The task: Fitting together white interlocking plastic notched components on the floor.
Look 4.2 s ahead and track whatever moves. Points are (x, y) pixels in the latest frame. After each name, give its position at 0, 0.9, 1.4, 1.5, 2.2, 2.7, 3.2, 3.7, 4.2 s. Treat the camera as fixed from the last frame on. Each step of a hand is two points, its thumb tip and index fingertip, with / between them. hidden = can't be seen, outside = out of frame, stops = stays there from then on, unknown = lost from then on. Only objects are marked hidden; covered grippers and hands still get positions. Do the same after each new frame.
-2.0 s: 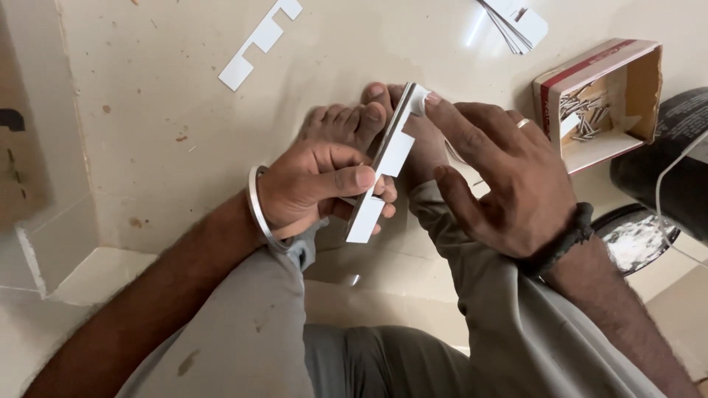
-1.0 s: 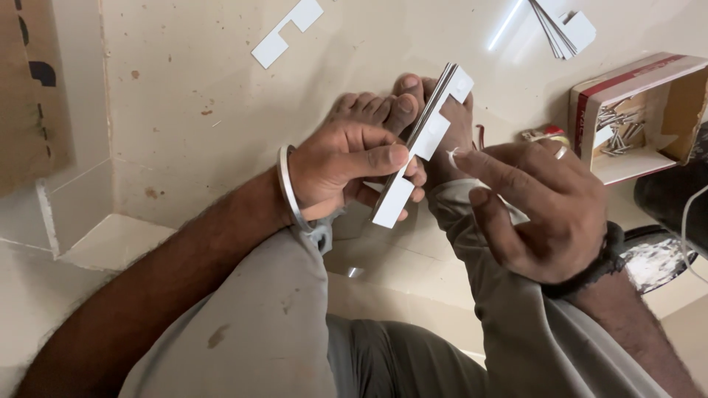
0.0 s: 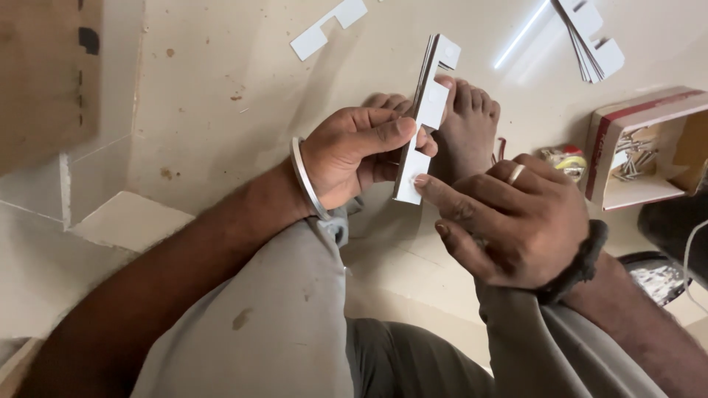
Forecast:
stack of white notched strips: (426, 118) (247, 30) (246, 4) (253, 8) (292, 19) (354, 47) (375, 54) (375, 61) (373, 66)
single white notched strip: (329, 27) (329, 27) outside outside (364, 17) (437, 82) (458, 53) (447, 43) (442, 48)
left hand: (403, 119)/(425, 144) (220, 53)/(258, 43) (228, 25)/(265, 25) (237, 33)/(269, 31) (280, 40)/(307, 46) (341, 63)/(363, 71) (356, 67)/(378, 79) (357, 62)/(376, 75) (353, 65)/(372, 76)
right hand: (445, 218)/(424, 180) (323, 28)/outside (316, 15)/outside (316, 12)/outside (347, 88)/outside (423, 143)/(467, 36) (415, 135)/(485, 34) (392, 74)/(488, 9) (407, 75)/(471, 24)

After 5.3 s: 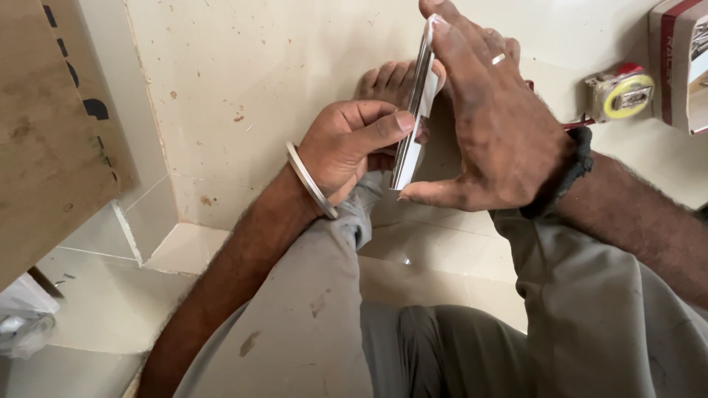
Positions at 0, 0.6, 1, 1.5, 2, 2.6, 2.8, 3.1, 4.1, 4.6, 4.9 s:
stack of white notched strips: (412, 105) (411, 123) (424, 100) (427, 106) (437, 113) (435, 126) (432, 132) (431, 133) (397, 122) (401, 134) (401, 134)
single white notched strip: (423, 105) (419, 123) hidden hidden hidden hidden hidden hidden hidden hidden hidden
left hand: (403, 118)/(414, 130) (412, 127)/(421, 143) (414, 135)/(407, 139) (418, 144)/(412, 140) (419, 148)/(414, 145) (428, 144)/(414, 99) (436, 148)/(426, 122) (435, 152)/(418, 143) (382, 107)/(415, 109) (389, 122)/(424, 126) (389, 126)/(424, 124)
right hand: (409, 190)/(442, 29) (409, 186)/(415, 57) (455, 94)/outside (442, 92)/(475, 13) (472, 66)/outside (469, 66)/outside (459, 74)/(483, 13) (455, 79)/(476, 18) (463, 104)/outside (443, 123)/(425, 44) (447, 108)/(431, 43)

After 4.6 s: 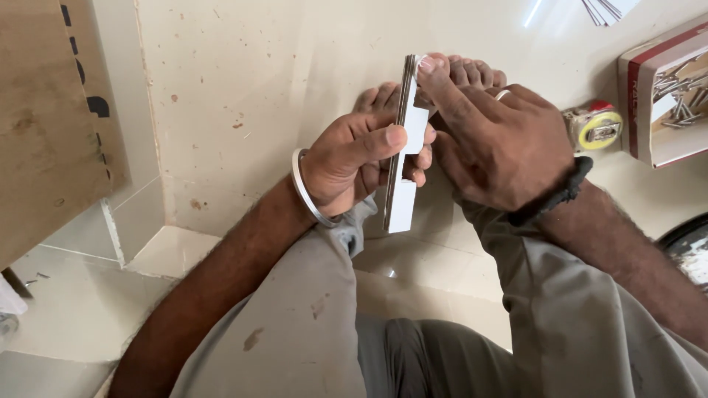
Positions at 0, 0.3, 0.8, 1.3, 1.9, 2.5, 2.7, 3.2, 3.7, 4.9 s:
stack of white notched strips: (406, 144) (407, 144) (409, 144) (405, 139) outside outside outside hidden hidden hidden
left hand: (397, 132)/(427, 138) (398, 135)/(428, 136) (402, 132)/(433, 132) (394, 127)/(421, 121) (382, 29)/(381, 16) outside outside unknown
right hand: (443, 136)/(433, 62) (449, 122)/(441, 62) (448, 108)/(446, 61) (679, 135)/outside outside outside outside outside unknown

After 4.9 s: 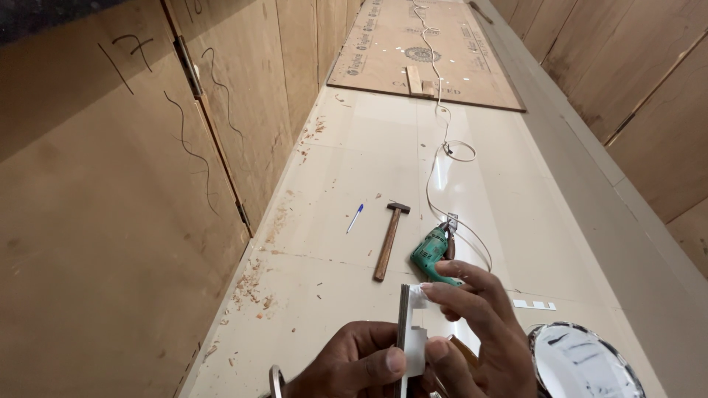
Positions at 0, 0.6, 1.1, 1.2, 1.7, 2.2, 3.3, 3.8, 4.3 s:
stack of white notched strips: (409, 354) (394, 339) (387, 340) (384, 335) (361, 309) (364, 310) (396, 354) (396, 351) (394, 349)
left hand: (397, 345)/(430, 349) (381, 325)/(410, 327) (375, 323)/(403, 325) (370, 319)/(398, 320) (340, 289)/(371, 288) (343, 290)/(374, 290) (385, 344)/(416, 348) (382, 342)/(412, 350) (380, 339)/(410, 343)
right hand: (434, 339)/(430, 293) (477, 354)/(438, 330) (440, 365)/(416, 337) (446, 363)/(421, 334) outside/(396, 357) outside/(399, 364) (441, 365)/(422, 292) (473, 361)/(433, 301) (488, 355)/(450, 307)

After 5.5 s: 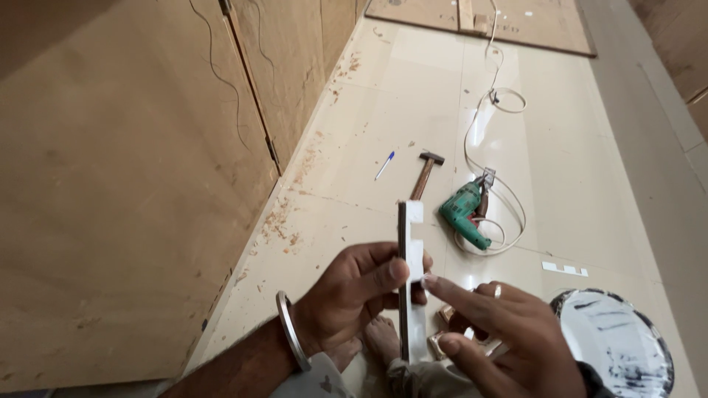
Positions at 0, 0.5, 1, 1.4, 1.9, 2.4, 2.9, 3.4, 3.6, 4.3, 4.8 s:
stack of white notched strips: (412, 279) (400, 265) (416, 291) (416, 298) (423, 305) (425, 310) (425, 301) (408, 263) (410, 267) (411, 282) (409, 286)
left hand: (401, 264)/(426, 266) (391, 247)/(410, 248) (421, 289)/(429, 279) (406, 276)/(434, 282) (413, 284)/(443, 289) (419, 288)/(449, 293) (421, 284)/(448, 290) (409, 267)/(420, 258) (409, 270)/(418, 257) (405, 265)/(425, 268) (402, 266)/(426, 268)
right hand: (442, 342)/(436, 278) (475, 291)/(480, 237) (504, 270)/(532, 207) (462, 349)/(503, 232) (443, 385)/(485, 261) (469, 384)/(487, 262) (453, 370)/(504, 242) (430, 300)/(466, 226) (430, 304)/(454, 230) (440, 318)/(483, 216) (440, 330)/(471, 218)

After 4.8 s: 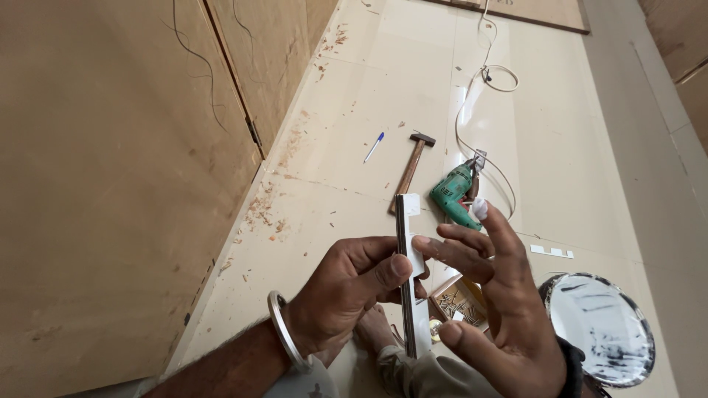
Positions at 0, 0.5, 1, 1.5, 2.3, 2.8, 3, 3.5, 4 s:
stack of white notched strips: (412, 274) (413, 282) (433, 290) (400, 287) (357, 355) (372, 345) (371, 340) (361, 300) (360, 280)
small white rectangular piece: (458, 316) (458, 316) (458, 316) (458, 316) (458, 316) hidden hidden hidden (396, 265)
left hand: (406, 255)/(430, 255) (403, 259)/(429, 266) (426, 284)/(446, 285) (397, 283)/(409, 290) (355, 337)/(356, 347) (370, 332)/(373, 346) (372, 326)/(379, 338) (352, 291)/(364, 294) (352, 273)/(364, 277)
right hand: (446, 324)/(485, 205) (455, 324)/(509, 201) (501, 246)/(588, 163) (381, 316)/(380, 304) (494, 349)/(517, 327) (488, 339)/(508, 320) (496, 330)/(513, 315) (438, 305)/(442, 274) (426, 305)/(431, 286)

